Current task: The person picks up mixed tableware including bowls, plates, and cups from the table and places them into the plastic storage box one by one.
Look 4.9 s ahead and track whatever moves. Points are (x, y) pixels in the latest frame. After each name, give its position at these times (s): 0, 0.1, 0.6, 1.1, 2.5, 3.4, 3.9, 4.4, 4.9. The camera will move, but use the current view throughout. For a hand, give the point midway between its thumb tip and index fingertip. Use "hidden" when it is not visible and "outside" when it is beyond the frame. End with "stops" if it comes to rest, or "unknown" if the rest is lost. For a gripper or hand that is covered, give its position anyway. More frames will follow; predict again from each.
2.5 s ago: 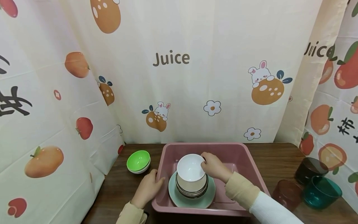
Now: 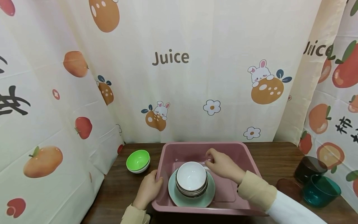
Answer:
left hand: (161, 177) (161, 177) (160, 177) (160, 177) (161, 177) (127, 155) (123, 160) (125, 168) (124, 167)
right hand: (207, 161) (210, 158) (233, 160) (253, 171) (259, 179) unknown

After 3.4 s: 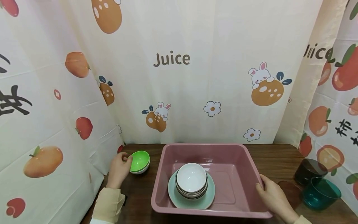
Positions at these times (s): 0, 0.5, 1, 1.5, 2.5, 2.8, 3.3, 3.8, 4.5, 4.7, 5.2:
green bowl: (139, 161) (138, 160) (138, 160) (138, 161) (138, 152) (143, 150) (156, 150) (175, 157) (189, 168) stops
left hand: (128, 156) (123, 161) (125, 168) (124, 168) (122, 159) (128, 156) (141, 154) (159, 158) (173, 168) (174, 168) (176, 166)

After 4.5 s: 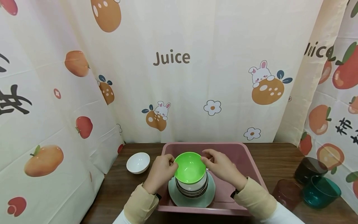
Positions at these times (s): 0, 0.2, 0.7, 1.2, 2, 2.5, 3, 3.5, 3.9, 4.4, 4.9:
left hand: (173, 167) (175, 167) (176, 165) (176, 162) (159, 174) (161, 178) stops
right hand: (202, 157) (199, 160) (200, 160) (201, 156) (202, 160) (201, 166) (202, 168) (202, 165) (210, 158) (241, 157) (261, 175)

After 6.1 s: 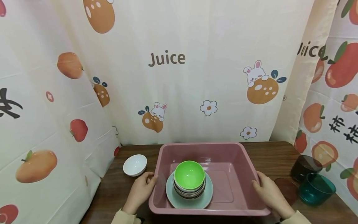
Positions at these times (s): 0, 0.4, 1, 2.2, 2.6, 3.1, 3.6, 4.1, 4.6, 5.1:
white bowl: (135, 165) (135, 165) (135, 165) (135, 167) (137, 161) (140, 154) (158, 159) (167, 166) (175, 169) (182, 173)
left hand: (155, 176) (129, 162) (117, 166) (124, 176) (125, 167) (129, 157) (146, 158) (154, 164) (161, 168) (167, 172)
right hand: (255, 177) (255, 177) (255, 178) (255, 178) (255, 178) (255, 177) (255, 176) (248, 161) (223, 148) (199, 155)

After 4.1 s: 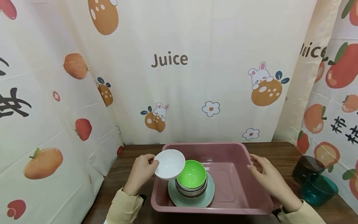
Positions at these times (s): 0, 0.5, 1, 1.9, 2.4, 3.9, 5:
white bowl: (169, 164) (177, 168) (184, 171) (187, 170) (192, 160) (190, 171) (190, 169)
left hand: (157, 163) (163, 167) (169, 170) (174, 166) (163, 160) (161, 179) (163, 179)
right hand: (250, 161) (225, 148) (201, 155) (195, 161) (201, 155) (200, 165) (203, 156)

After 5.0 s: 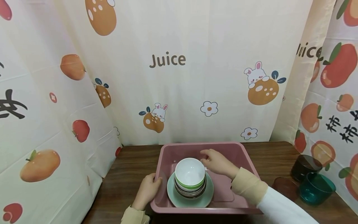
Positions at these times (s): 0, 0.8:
right hand: (201, 157) (239, 143)

